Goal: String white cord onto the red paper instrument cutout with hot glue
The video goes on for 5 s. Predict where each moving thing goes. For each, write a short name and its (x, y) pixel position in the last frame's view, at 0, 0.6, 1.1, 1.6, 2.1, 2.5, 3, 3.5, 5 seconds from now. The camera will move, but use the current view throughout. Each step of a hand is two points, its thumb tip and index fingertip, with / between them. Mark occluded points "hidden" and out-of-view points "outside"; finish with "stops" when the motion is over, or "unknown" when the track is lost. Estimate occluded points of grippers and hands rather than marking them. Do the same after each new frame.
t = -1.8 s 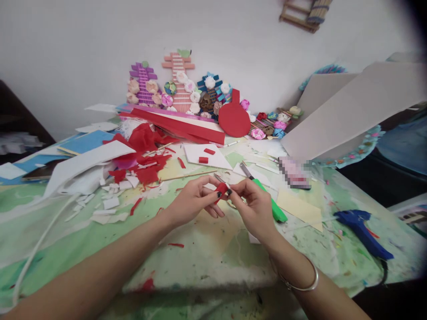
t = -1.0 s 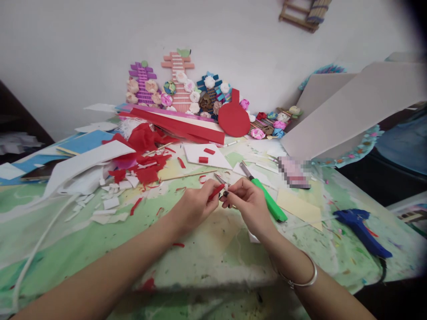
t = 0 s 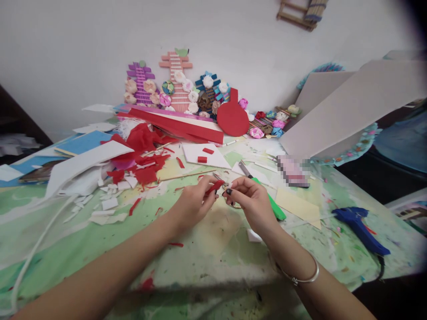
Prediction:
small red paper-covered block: (218, 186) (220, 189) (205, 186) (199, 190) (150, 184) (139, 167) (164, 144) (178, 144) (191, 152)
left hand: (215, 193)/(220, 185) (213, 191)/(221, 190) (205, 187)/(209, 190) (198, 188)/(203, 192) (160, 180)/(165, 187) (159, 171)/(161, 180) (178, 152)/(175, 162) (184, 150)/(182, 161) (188, 161)/(193, 158)
right hand: (229, 191)/(232, 189) (227, 194)/(229, 191) (232, 189)/(236, 181) (213, 186)/(211, 194) (182, 174)/(178, 177) (164, 163)/(164, 163) (178, 146)/(179, 147) (186, 148)/(185, 150) (224, 162)/(227, 166)

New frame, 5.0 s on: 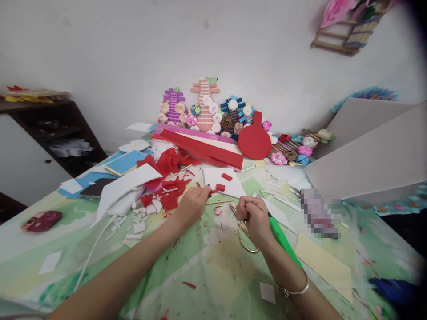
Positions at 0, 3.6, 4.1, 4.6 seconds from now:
small red paper-covered block: (211, 192) (220, 187) stops
right hand: (243, 210)/(245, 216) (235, 200)/(224, 231) (233, 201)/(222, 232) (225, 212)/(226, 209)

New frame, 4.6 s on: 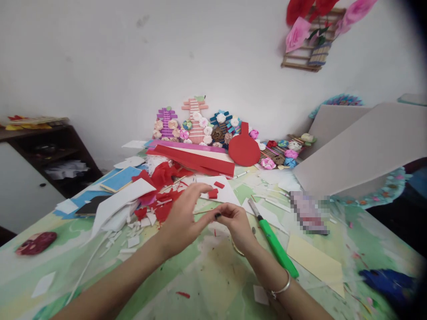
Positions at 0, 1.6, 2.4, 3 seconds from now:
red paper instrument cutout: (244, 148) (247, 144) (276, 218) (330, 292)
left hand: (213, 212)/(211, 193) (185, 210)/(190, 212) (190, 259)/(199, 238) (189, 233)/(190, 241)
right hand: (213, 217)/(214, 214) (251, 143)/(250, 144) (305, 273)/(308, 268) outside

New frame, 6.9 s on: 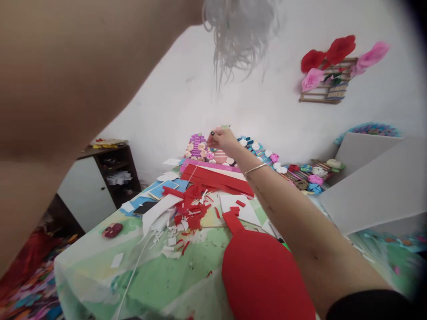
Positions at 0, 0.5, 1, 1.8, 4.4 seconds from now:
bundle of white cord: hidden hidden (180, 153) (188, 197) (203, 180)

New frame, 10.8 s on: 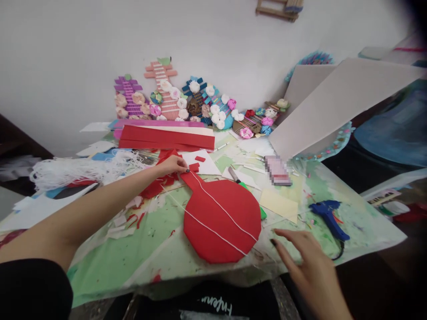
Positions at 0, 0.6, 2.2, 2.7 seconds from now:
left hand: (189, 172)/(187, 170) (185, 169)/(185, 168) (188, 163)/(192, 162) (185, 161)/(192, 160)
right hand: (276, 244)/(273, 234) (261, 238)/(259, 234) unknown

